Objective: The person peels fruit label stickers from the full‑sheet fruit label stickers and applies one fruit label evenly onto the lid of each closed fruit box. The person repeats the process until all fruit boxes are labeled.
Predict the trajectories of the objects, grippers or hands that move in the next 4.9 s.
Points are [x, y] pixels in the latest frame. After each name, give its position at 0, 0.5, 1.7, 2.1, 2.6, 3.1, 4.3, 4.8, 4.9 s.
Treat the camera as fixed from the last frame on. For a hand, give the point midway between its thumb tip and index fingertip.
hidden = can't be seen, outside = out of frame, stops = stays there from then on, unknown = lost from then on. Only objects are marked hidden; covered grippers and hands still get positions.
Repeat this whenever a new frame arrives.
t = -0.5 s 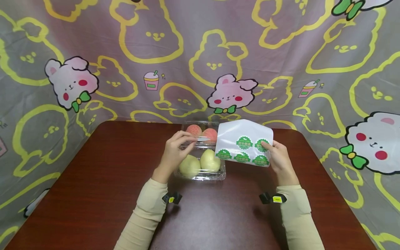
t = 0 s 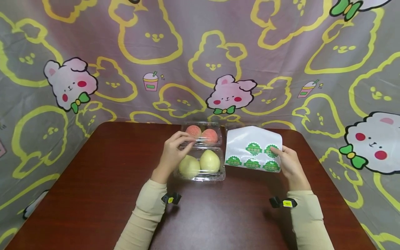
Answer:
white sheet of green fruit labels: [253, 149] [255, 159] [251, 170] stops
right hand: [270, 147] [270, 156] [264, 167] [269, 166] [272, 163] [264, 160] [234, 155] [227, 156] [226, 157]

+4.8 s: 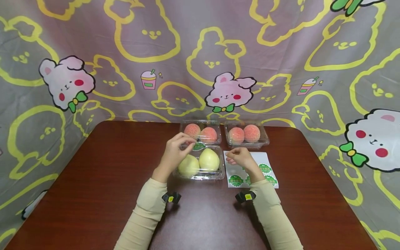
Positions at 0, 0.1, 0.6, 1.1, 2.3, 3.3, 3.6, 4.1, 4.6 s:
round green fruit label sticker: [198, 147] [198, 146] [200, 151] [200, 153] [199, 157] stops
left hand: [195, 143] [195, 144] [196, 147] [198, 150] stops

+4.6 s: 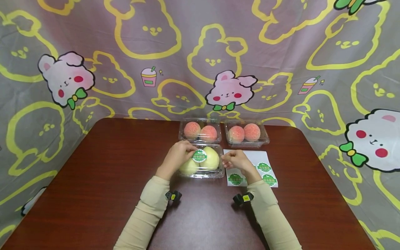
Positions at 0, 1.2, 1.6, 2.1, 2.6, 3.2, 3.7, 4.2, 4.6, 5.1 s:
left hand: [196, 151] [196, 150] [196, 150] [203, 159] [206, 165] [202, 162] [199, 163] [196, 164] [198, 161] [191, 156]

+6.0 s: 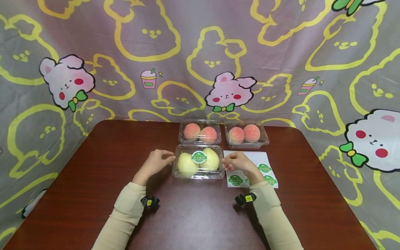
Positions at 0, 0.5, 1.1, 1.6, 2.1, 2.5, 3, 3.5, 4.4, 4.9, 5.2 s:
round green fruit label sticker: [199, 157] [199, 157] [195, 157] [190, 157] [184, 156] [180, 156] [171, 155] [170, 155] [161, 154] [152, 153] [148, 152]
clear plastic box of yellow pears: [199, 162] [199, 162] [195, 162] [189, 161] [184, 161] [179, 160] [171, 160] [170, 160] [161, 159] [152, 157] [149, 157]
left hand: [174, 156] [175, 158] [172, 158] [166, 158] [160, 158] [156, 158] [148, 157] [146, 161] [137, 162] [127, 161] [124, 161]
right hand: [222, 163] [222, 164] [219, 164] [212, 164] [207, 164] [203, 163] [194, 162] [194, 165] [184, 166] [175, 165] [172, 162]

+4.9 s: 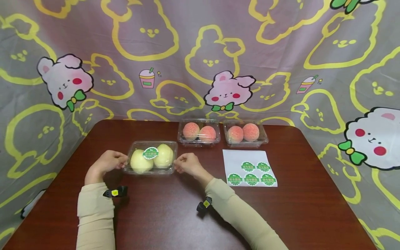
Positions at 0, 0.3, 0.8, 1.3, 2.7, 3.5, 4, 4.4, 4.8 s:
round green fruit label sticker: [151, 153] [147, 152] [147, 151] [148, 149] [149, 139] [150, 136] [150, 133] [150, 130] [150, 128]
clear plastic box of yellow pears: [151, 157] [148, 156] [148, 156] [149, 154] [150, 144] [151, 141] [150, 138] [151, 135] [151, 133]
left hand: [126, 161] [123, 161] [124, 164] [125, 161] [126, 151] [126, 149] [127, 145] [127, 142] [127, 139]
right hand: [174, 164] [171, 162] [169, 168] [169, 165] [177, 167] [186, 162] [197, 157] [201, 155] [202, 154]

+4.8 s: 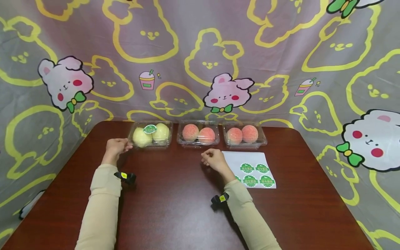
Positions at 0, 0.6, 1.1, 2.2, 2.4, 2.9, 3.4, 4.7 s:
left hand: [126, 140] [126, 138] [122, 139] [147, 140] [154, 139] [166, 141] [173, 143] [177, 140]
right hand: [201, 155] [205, 154] [206, 152] [211, 151] [212, 150] [215, 149] [217, 146] [215, 144]

